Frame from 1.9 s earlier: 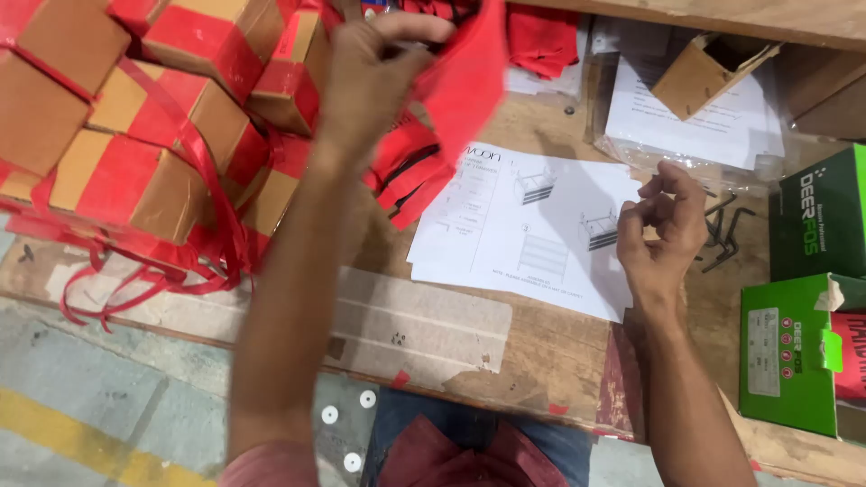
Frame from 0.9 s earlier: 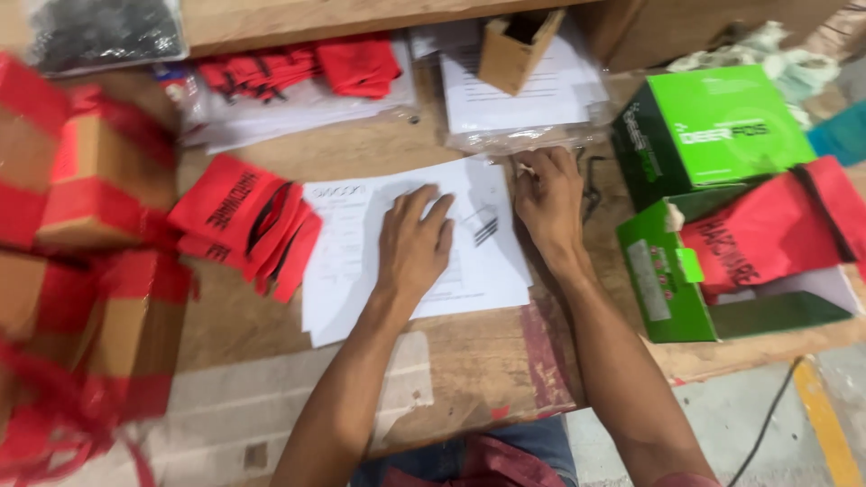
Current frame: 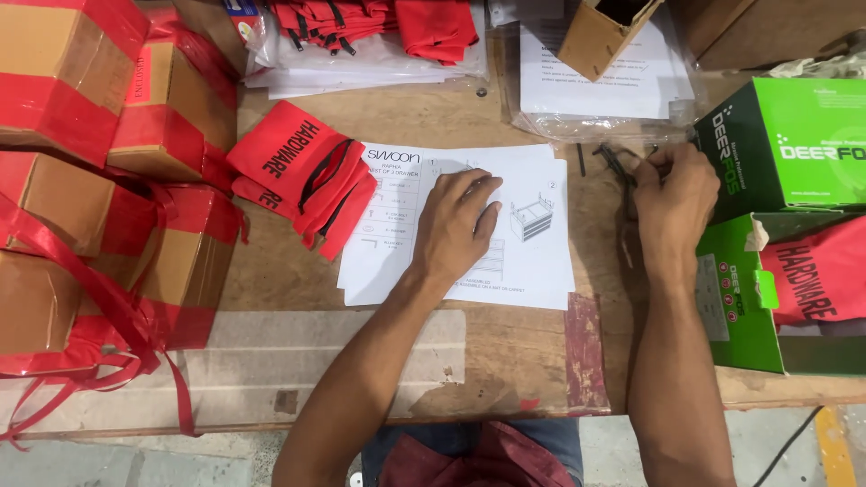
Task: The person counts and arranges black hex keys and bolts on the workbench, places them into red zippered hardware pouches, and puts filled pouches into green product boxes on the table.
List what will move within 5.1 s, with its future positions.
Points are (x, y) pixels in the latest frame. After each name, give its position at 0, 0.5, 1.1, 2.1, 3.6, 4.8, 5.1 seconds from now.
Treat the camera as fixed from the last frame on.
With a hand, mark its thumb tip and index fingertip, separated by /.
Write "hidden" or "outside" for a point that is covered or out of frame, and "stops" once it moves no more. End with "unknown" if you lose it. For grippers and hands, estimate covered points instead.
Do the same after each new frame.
red zippered hardware pouch: hidden hidden hidden (387, 156) (482, 148) stops
folded red fabric pouches: (436, 27) (436, 27) (439, 18) (441, 88) stops
black hex key: hidden (561, 149) (571, 152) (558, 130) hidden hidden hidden
left hand: (495, 206)/(496, 181) (506, 221)/(507, 195) (439, 90)/(445, 54) (370, 184)/(315, 157) (477, 174)/(482, 150) (486, 172)/(483, 153) (484, 170)/(481, 152)
right hand: (639, 161)/(658, 164) (582, 151)/(585, 161) (581, 156)/(584, 154) (572, 168)/(558, 164) (529, 204)/(515, 180) (501, 192)/(495, 167) (516, 203)/(501, 182)

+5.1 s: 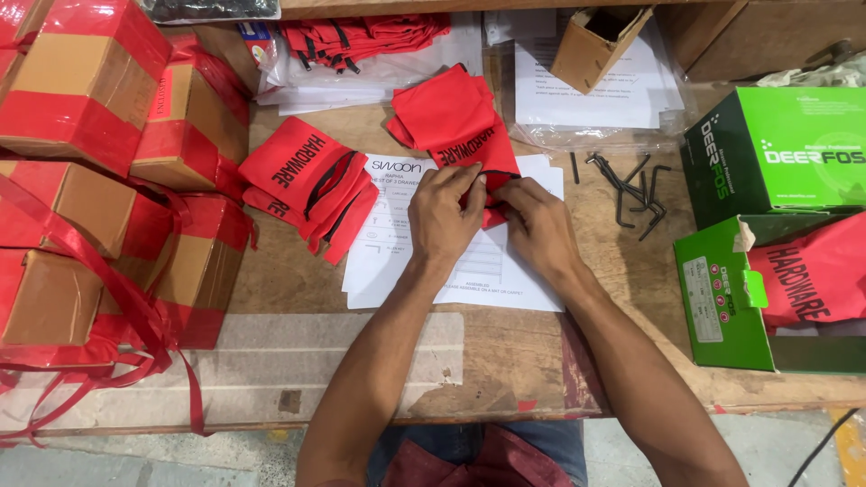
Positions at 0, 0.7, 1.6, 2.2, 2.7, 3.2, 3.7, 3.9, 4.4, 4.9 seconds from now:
red zippered hardware pouch: (476, 157) (487, 164) (304, 70) (313, 142) stops
red zippered hardware pouch: hidden hidden hidden hidden hidden (507, 151) (571, 144) (590, 155) (594, 152) (574, 156)
folded red fabric pouches: (440, 107) (440, 107) (440, 107) (454, 110) (459, 109) (484, 165) (470, 165) (461, 166) (489, 86) (478, 95)
left hand: (481, 180)/(478, 163) (477, 171)/(474, 152) (258, 117)/(254, 78) (450, 151)/(411, 100) (421, 149)/(417, 117) (477, 206)/(476, 178) (436, 178)/(429, 159) (429, 179)/(434, 164) (442, 101)/(454, 94) (484, 115)/(449, 75)
right hand: (513, 211)/(498, 191) (526, 210)/(529, 149) (497, 204)/(512, 169) (503, 207)/(504, 192) (512, 199)/(509, 184) (526, 181)/(554, 143) (609, 154)/(606, 160) (631, 153)/(626, 156) (637, 155)/(633, 155) (609, 153)/(608, 152)

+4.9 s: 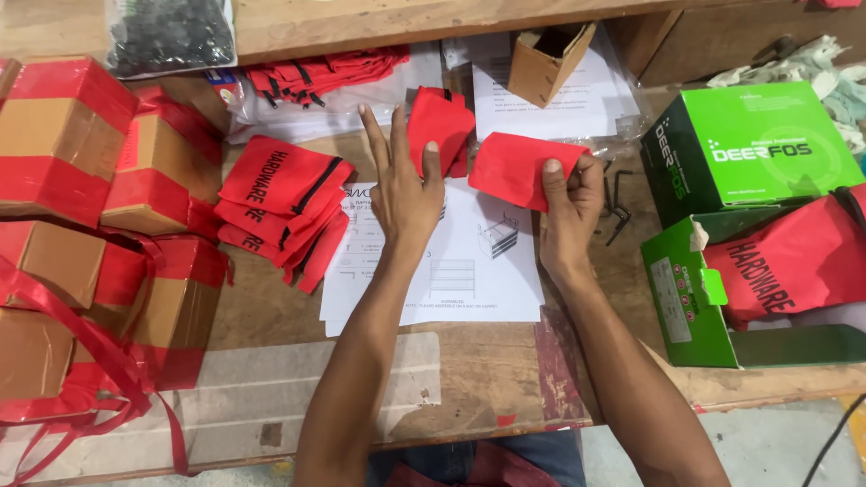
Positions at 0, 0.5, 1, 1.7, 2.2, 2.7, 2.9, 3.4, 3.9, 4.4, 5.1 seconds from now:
red zippered hardware pouch: (525, 170) (445, 190) (433, 182) (450, 191) (400, 179) (424, 182) (419, 187) (425, 190) (432, 192) (456, 217) (474, 228)
left hand: (433, 140)/(395, 105) (435, 202)/(402, 158) (440, 208)/(398, 159) (478, 255)/(442, 176) (393, 192)/(389, 181) (413, 206)/(410, 192) (435, 215)/(414, 184) (443, 229)/(430, 187) (444, 234)/(424, 181) (442, 234)/(439, 199) (436, 225)/(433, 205)
right hand: (556, 165)/(557, 164) (475, 214)/(474, 188) (476, 212)/(473, 193) (482, 201)/(481, 189) (585, 165)/(582, 155) (575, 181)/(577, 173) (561, 165)/(560, 154) (465, 232)/(447, 213) (455, 224)/(449, 204) (482, 215)/(471, 190) (501, 207)/(509, 189)

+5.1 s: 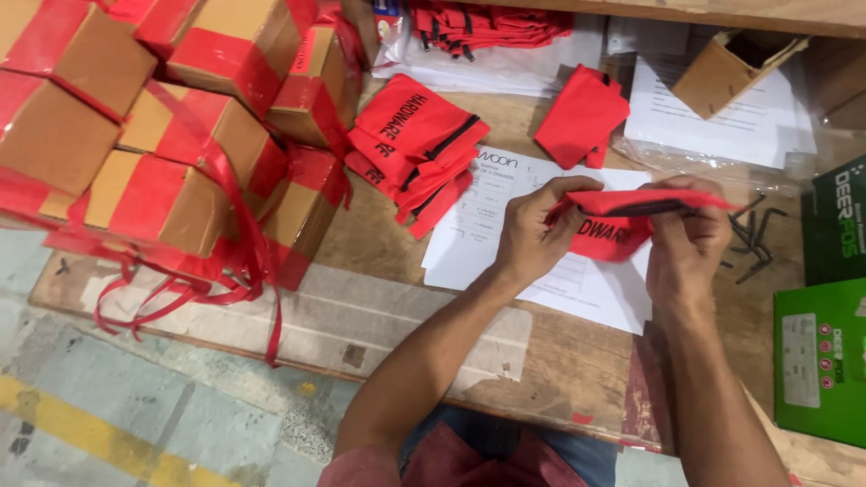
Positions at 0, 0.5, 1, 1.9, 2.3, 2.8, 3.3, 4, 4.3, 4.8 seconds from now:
red zippered hardware pouch: (625, 219) (627, 223) (546, 168) (406, 121) (396, 123) (390, 126) (386, 126) (405, 133) stops
folded red fabric pouches: (582, 116) (582, 116) (582, 116) (582, 116) (582, 116) (582, 116) (582, 116) (582, 116) (595, 107) (633, 59)
left hand: (589, 204)/(594, 183) (612, 227)/(579, 155) (522, 161)/(546, 101) (446, 155)/(439, 148) (424, 162)/(433, 155) (401, 157)/(421, 142) (408, 156)/(408, 147) (535, 216)/(547, 204) (531, 211)/(542, 199) (533, 207)/(546, 196)
right hand: (659, 206)/(674, 189) (667, 198)/(682, 207) (695, 225)/(656, 210) (609, 215)/(607, 209) (604, 214)/(602, 211) (599, 215)/(596, 209) (592, 217)/(591, 211) (635, 182)/(656, 157) (580, 132)/(646, 80) (691, 91)/(691, 65)

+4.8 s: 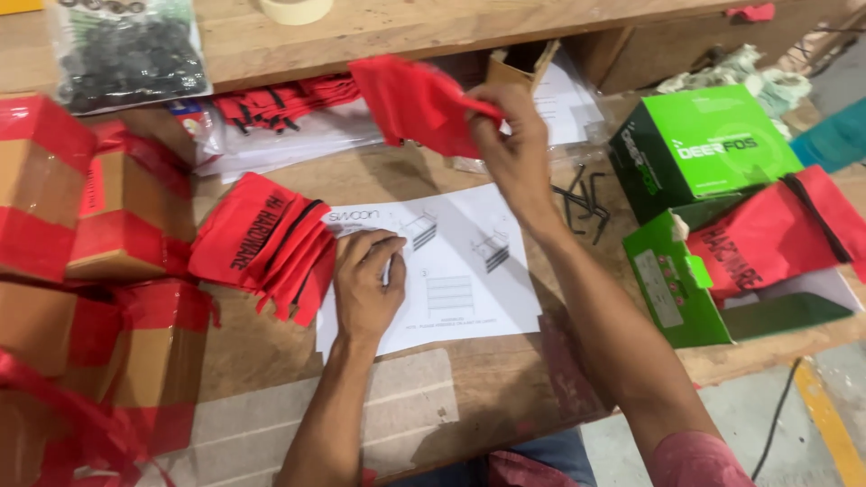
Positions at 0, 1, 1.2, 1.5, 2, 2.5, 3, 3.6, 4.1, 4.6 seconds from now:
folded red fabric pouches: (419, 106) (560, 93) (572, 110) (576, 108) (556, 94) (391, 125) (379, 67) stops
left hand: (395, 255)/(402, 242) (401, 259)/(407, 244) (400, 259)/(407, 244) (403, 257)/(410, 242) (406, 256)/(410, 241) (406, 255)/(411, 243) (410, 261)/(416, 246) (398, 255)/(394, 235) (370, 252)/(364, 236) (375, 251)/(369, 233)
right hand: (480, 116)/(470, 96) (582, 73)/(598, 63) (566, 106)/(627, 77) (556, 135)/(591, 81) (574, 106)/(583, 104) (419, 118)/(418, 119) (417, 113)/(413, 95) (481, 237)/(484, 174) (473, 235)/(478, 174) (465, 230)/(481, 191)

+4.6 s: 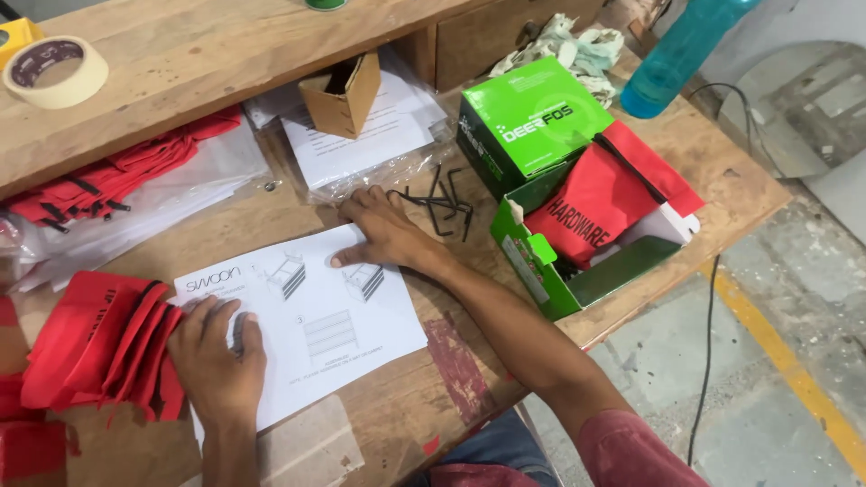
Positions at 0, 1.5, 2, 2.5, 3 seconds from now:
left hand: (248, 322)/(235, 306) (254, 327)/(244, 315) (254, 331)/(242, 317) (263, 321)/(255, 310) (282, 308)/(276, 292)

